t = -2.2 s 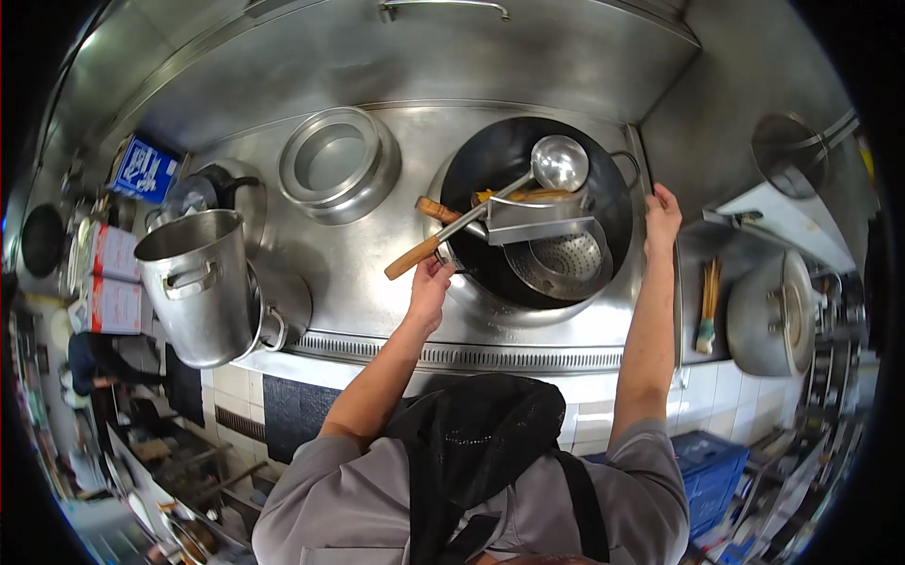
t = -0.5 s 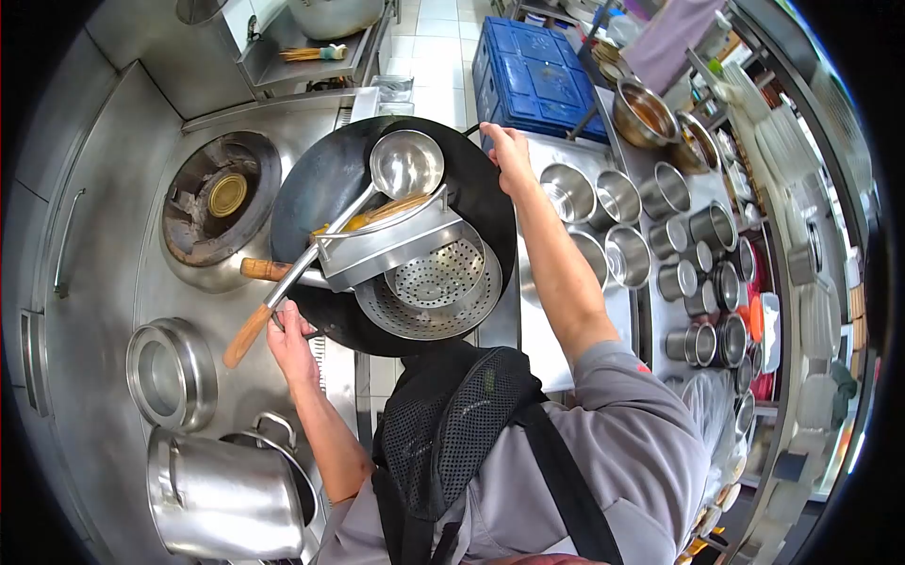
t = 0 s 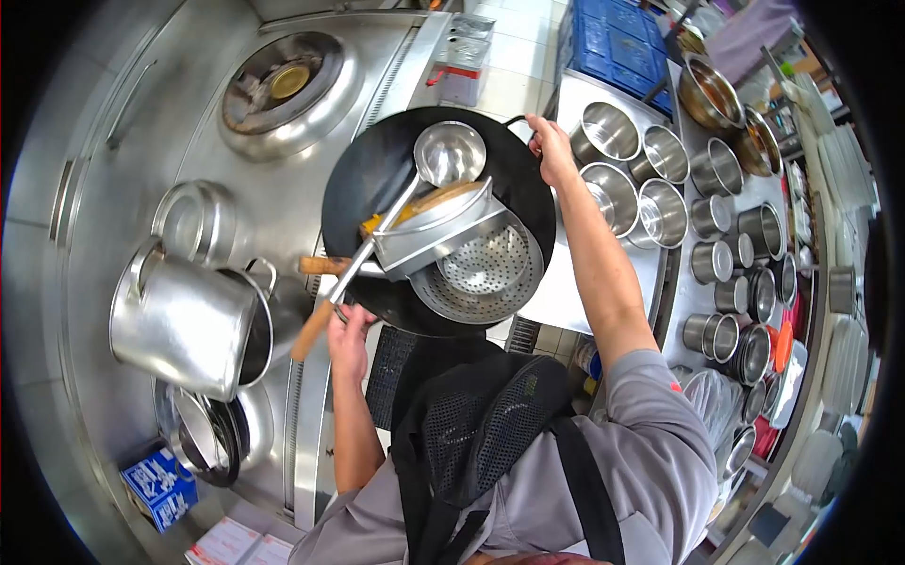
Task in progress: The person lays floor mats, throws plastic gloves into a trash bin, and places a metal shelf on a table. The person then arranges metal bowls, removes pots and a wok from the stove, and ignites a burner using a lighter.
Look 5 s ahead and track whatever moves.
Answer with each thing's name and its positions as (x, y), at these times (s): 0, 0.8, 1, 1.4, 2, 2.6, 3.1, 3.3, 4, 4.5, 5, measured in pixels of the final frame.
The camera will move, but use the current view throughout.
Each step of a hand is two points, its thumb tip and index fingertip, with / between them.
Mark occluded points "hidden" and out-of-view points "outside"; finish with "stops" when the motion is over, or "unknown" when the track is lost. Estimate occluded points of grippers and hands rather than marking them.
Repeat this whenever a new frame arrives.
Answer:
black wok loaded with utensils: (438, 222) (385, 339) (392, 341) (411, 316) (434, 240) (487, 204) (510, 201) (525, 192) (538, 183) (538, 183) hidden
left hand: (358, 308)/(352, 314) (392, 420)/(388, 424) (400, 417)/(395, 421) (414, 387)/(409, 391) (424, 321)/(420, 322) (454, 259)/(450, 259) (480, 244)/(478, 240) (503, 245)/(501, 241) (523, 277)/(525, 269) (373, 152)/(366, 143) (300, 64)/(262, 48)
right hand: (529, 117)/(527, 123) (449, 229)/(458, 239) (455, 242)/(465, 253) (464, 234)/(469, 246) (479, 181)/(486, 192) (559, 183)/(564, 199) (570, 193)/(579, 202) (539, 170)/(547, 176) (493, 176)/(497, 180) (459, 167)/(459, 164) (440, 100)/(439, 96)

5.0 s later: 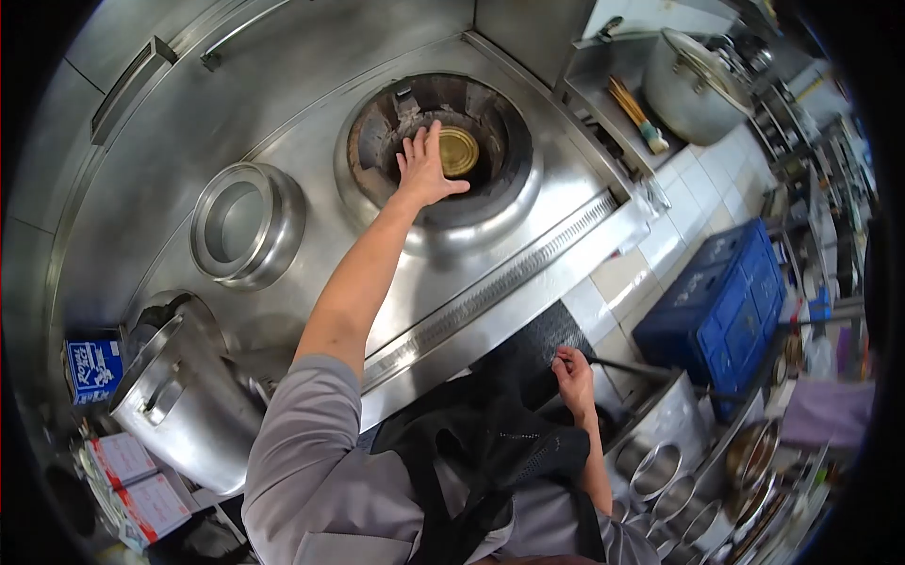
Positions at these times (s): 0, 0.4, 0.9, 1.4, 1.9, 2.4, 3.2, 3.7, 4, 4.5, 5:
gold tin can: (455, 151) (457, 149) (423, 108) (289, 126) (309, 144) (319, 153) stops
left hand: (464, 186)/(435, 122) (477, 165)/(458, 113) (446, 118)/(374, 68) (301, 206)/(226, 234) (334, 319)/(333, 337) (322, 349)/(329, 354) outside outside outside outside unknown
right hand: (556, 361)/(560, 350) (620, 215)/(618, 207) (486, 119)/(482, 113) (307, 116)/(308, 110) (308, 151)/(307, 148) (418, 135)/(416, 143) (335, 516)/(336, 508) outside outside outside outside

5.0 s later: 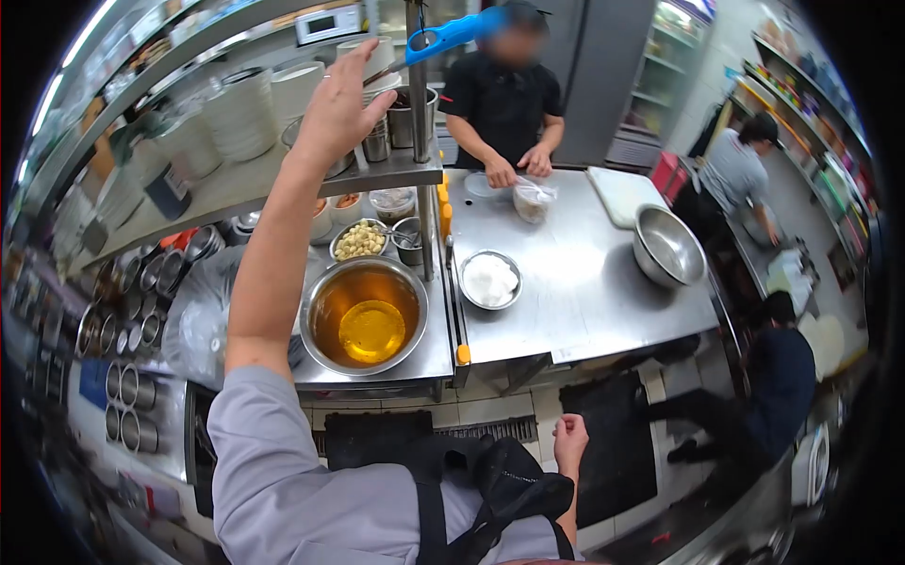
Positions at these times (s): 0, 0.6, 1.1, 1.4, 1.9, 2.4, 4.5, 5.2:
blue long-neck lighter: (436, 41) (414, 11) (392, 389) (310, 488) (235, 475) (149, 467) hidden hidden
left hand: (386, 82)/(375, 45) (415, 50)/(412, 41) (362, 433)/(357, 418) (304, 505)/(299, 493) (220, 487)/(211, 475) (175, 519)/(169, 514) (225, 559)/(230, 557) (205, 555)/(204, 552)
right hand: (563, 419)/(564, 418) (571, 354)/(570, 352) (487, 365)/(485, 342) (338, 484)/(316, 470) (268, 479)/(258, 461) (170, 476)/(164, 463) unknown

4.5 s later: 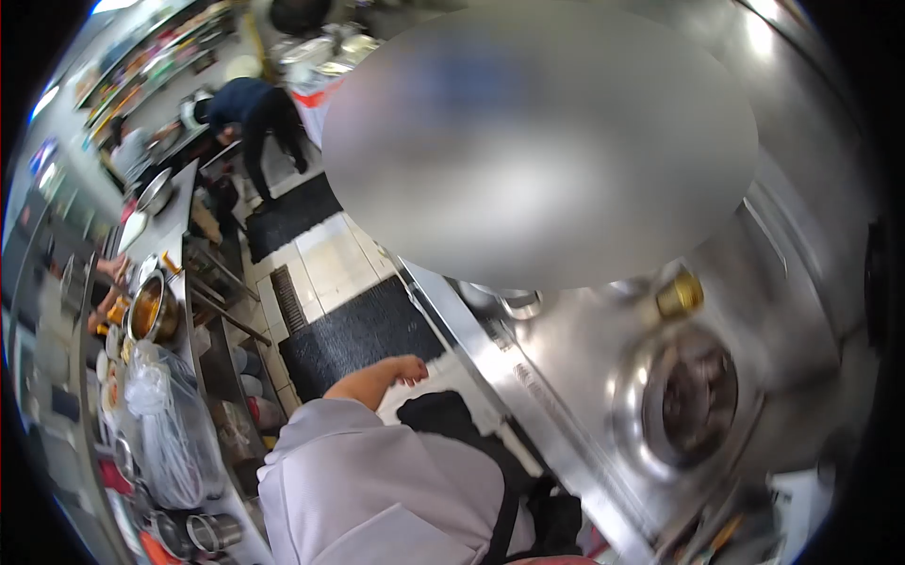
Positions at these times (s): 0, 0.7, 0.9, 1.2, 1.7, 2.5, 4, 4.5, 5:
blue long-neck lighter: hidden (711, 473) (653, 450) (601, 448) (601, 455) (601, 459) (692, 428) stops
left hand: (425, 382)/(424, 384) (489, 425)/(489, 430) (489, 448)/(486, 448) (502, 481)/(503, 482) (517, 440)/(517, 446) (531, 466)/(536, 468) (550, 476)/(550, 475) stops
right hand: (704, 551)/(708, 563) (688, 489)/(700, 484) (639, 473)/(650, 460) (591, 473)/(598, 459) (588, 471)/(599, 457) (588, 475)/(598, 459) (696, 432)/(698, 428) stops

